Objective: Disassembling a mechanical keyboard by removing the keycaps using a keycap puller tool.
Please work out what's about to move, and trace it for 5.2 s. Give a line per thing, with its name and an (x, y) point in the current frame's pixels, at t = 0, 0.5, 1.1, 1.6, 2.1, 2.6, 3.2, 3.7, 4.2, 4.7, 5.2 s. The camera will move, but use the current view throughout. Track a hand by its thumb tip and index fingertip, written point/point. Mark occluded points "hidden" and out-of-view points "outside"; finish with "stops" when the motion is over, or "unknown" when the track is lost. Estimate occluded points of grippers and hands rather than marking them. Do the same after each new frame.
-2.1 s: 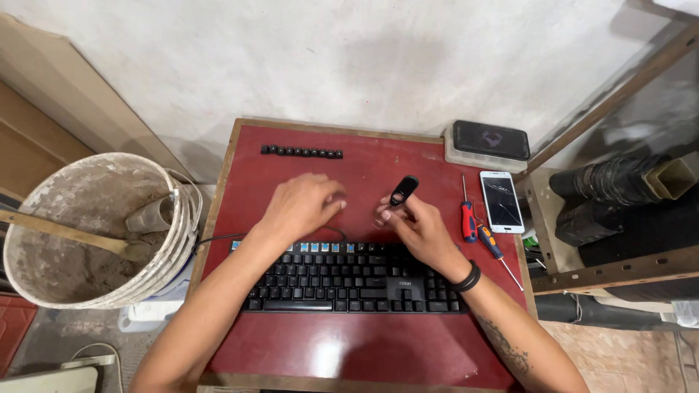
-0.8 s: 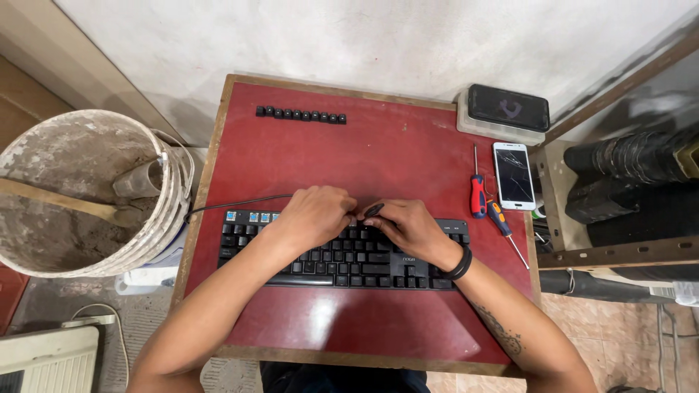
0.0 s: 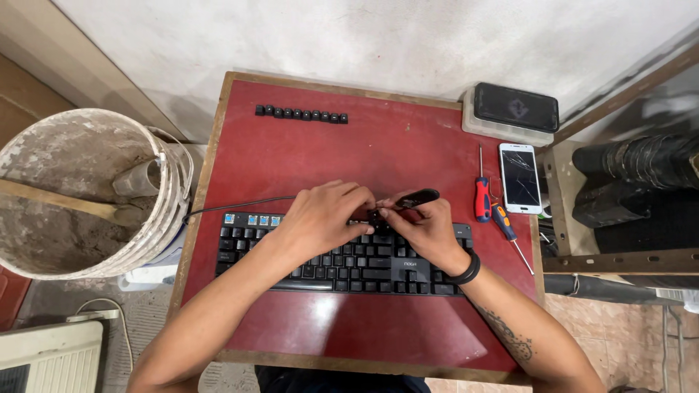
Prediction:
black wire keycap puller: (411, 201) (406, 203) (407, 199) (412, 197) (416, 199) (416, 199) (426, 190) (423, 191) (423, 192) (423, 189) (410, 181)
black keycap: (372, 215) (374, 213) (374, 209) (377, 208) (378, 212) (381, 209) (363, 167) (353, 142) (355, 118) stops
left hand: (365, 230)/(365, 205) (371, 221)/(366, 204) (368, 219)/(364, 203) (373, 216)/(369, 201) (371, 218)/(373, 203) (375, 215)/(375, 202) (341, 152)/(342, 143) (345, 147)/(343, 142) (347, 117)/(342, 120) (345, 124)/(341, 122) (349, 131)/(344, 131)
right hand: (381, 211)/(382, 203) (384, 207)/(384, 202) (386, 202)/(384, 198) (386, 203)/(387, 198) (390, 201)/(390, 197) (390, 201)/(391, 196) (403, 192)/(402, 188) (400, 193)/(399, 187) (399, 194)/(399, 188) (403, 193)/(399, 187) (396, 200)/(394, 187)

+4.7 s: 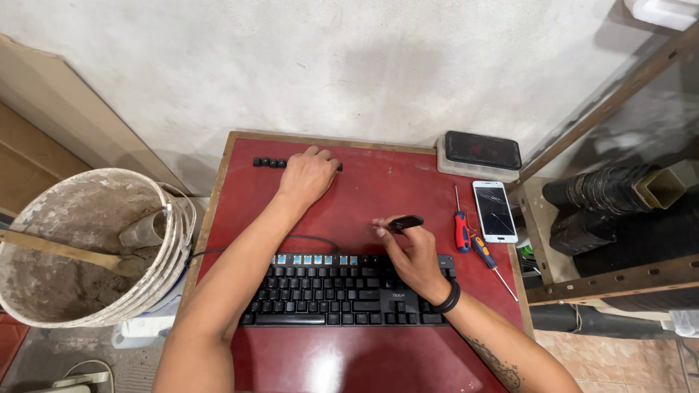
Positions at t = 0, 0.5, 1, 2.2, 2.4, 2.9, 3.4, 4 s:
black wire keycap puller: (401, 224) (388, 217) (375, 242) (398, 237) (406, 236) (409, 237) (409, 239) (414, 236)
black keycap: (364, 260) (364, 260) hidden (368, 257) (366, 251) (369, 250) (369, 250) (371, 244)
left hand: (333, 172)/(329, 170) (335, 177)/(330, 177) (351, 265)/(347, 260) (364, 266)/(359, 254) (365, 257)/(361, 249) (363, 253)/(366, 244) (360, 253)/(364, 242) (347, 250)/(355, 234)
right hand: (383, 228)/(380, 223) (377, 235)/(374, 223) (366, 251)/(367, 248) (377, 248)/(379, 241) (378, 245)/(382, 239) (383, 241)/(386, 238) (387, 243)/(389, 241) (391, 238)/(392, 237)

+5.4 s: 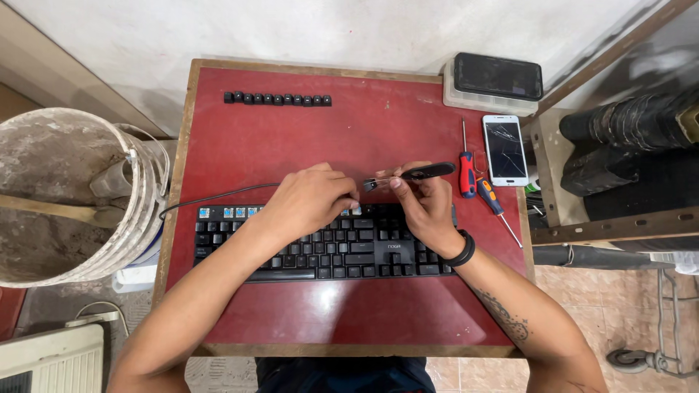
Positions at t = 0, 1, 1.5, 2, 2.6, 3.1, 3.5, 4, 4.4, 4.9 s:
black wire keycap puller: (418, 174) (419, 173) (419, 172) (418, 174) (402, 189) (409, 184) (413, 179) (409, 181) (410, 180) (412, 173)
black keycap: (369, 184) (370, 185) (369, 183) (368, 185) (367, 188) (371, 186) (336, 155) (341, 126) (340, 116) (338, 104)
left hand: (353, 203)/(353, 199) (354, 210)/(351, 204) (347, 210)/(347, 207) (348, 212)/(349, 203) (360, 196)/(358, 181) (363, 198)/(362, 178) (331, 165)/(333, 155) (335, 132)/(333, 128) (337, 106)/(333, 99) (335, 111)/(331, 100)

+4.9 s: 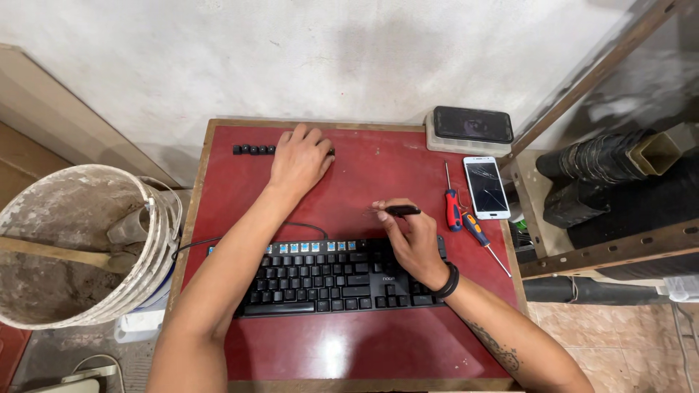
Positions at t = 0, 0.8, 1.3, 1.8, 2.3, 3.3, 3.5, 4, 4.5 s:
black wire keycap puller: (396, 211) (378, 214) (368, 237) (373, 238) (387, 228) (397, 224) (400, 219) (404, 211) (405, 210)
black keycap: (362, 245) (362, 245) (360, 246) (359, 247) (358, 248) (370, 237) (369, 237) (331, 183) (343, 153)
left hand: (330, 159)/(326, 150) (347, 249)/(349, 246) (346, 248)/(347, 249) (347, 249)/(347, 248) (349, 250)/(348, 247) (368, 247)/(363, 230) (365, 247)/(366, 232) (326, 187)/(326, 184) (341, 158)/(335, 153)
right hand: (382, 211)/(381, 207) (366, 231)/(367, 216) (360, 241)/(359, 233) (363, 240)/(360, 235) (372, 234)/(372, 229) (378, 228)/(384, 221) (379, 226)/(386, 219) (390, 218)/(396, 210) (388, 219)/(394, 210)

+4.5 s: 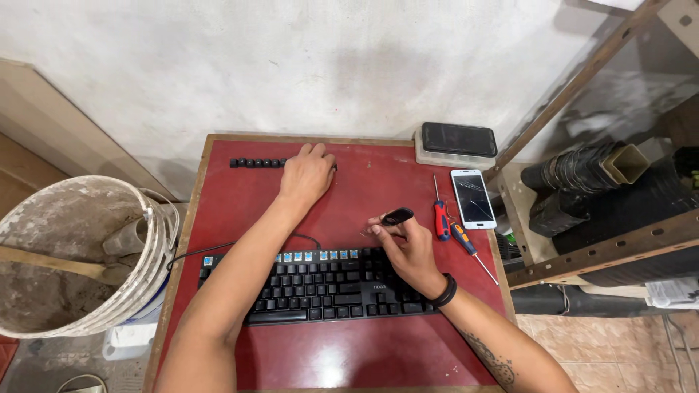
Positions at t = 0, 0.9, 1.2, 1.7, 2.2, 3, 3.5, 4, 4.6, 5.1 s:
black wire keycap puller: (392, 219) (376, 227) (370, 237) (376, 250) (405, 235) (424, 222) stops
black keycap: (366, 253) hidden hidden hidden (365, 251) (381, 238) stops
left hand: (332, 172)/(327, 168) (349, 258)/(346, 253) (347, 259)/(349, 256) (348, 261)/(347, 258) (359, 257)/(358, 247) (356, 257)/(358, 248) (361, 260)/(349, 249) (354, 258)/(358, 262) (362, 261)/(357, 260) (360, 260)/(359, 260)
right hand: (376, 228)/(381, 220) (366, 239)/(363, 227) (361, 246)/(359, 241) (367, 252)/(361, 254) (376, 249)/(380, 242) (396, 232)/(400, 227) stops

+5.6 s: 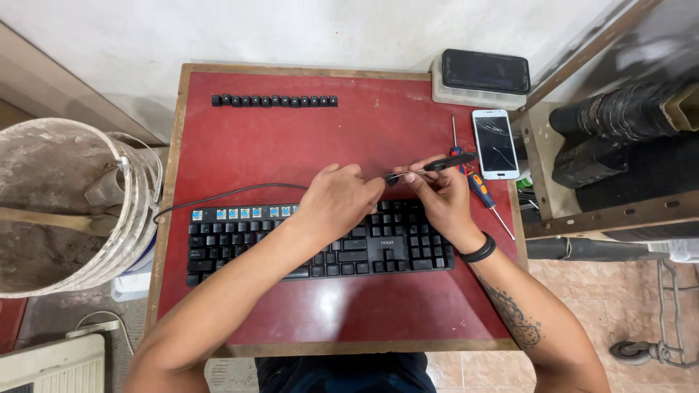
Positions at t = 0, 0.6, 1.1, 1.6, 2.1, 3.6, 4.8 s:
black wire keycap puller: (439, 165) (422, 171) (429, 173) (436, 168) (434, 170) hidden (396, 193)
black keycap: (391, 179) (392, 186) (402, 182) (382, 179) (342, 127) (352, 104) (343, 103)
left hand: (371, 209)/(368, 199) (377, 190)/(379, 178) (388, 191)/(384, 179) (376, 185)/(375, 177) (335, 135)/(333, 128) (348, 111)/(341, 107) (365, 223)/(365, 221)

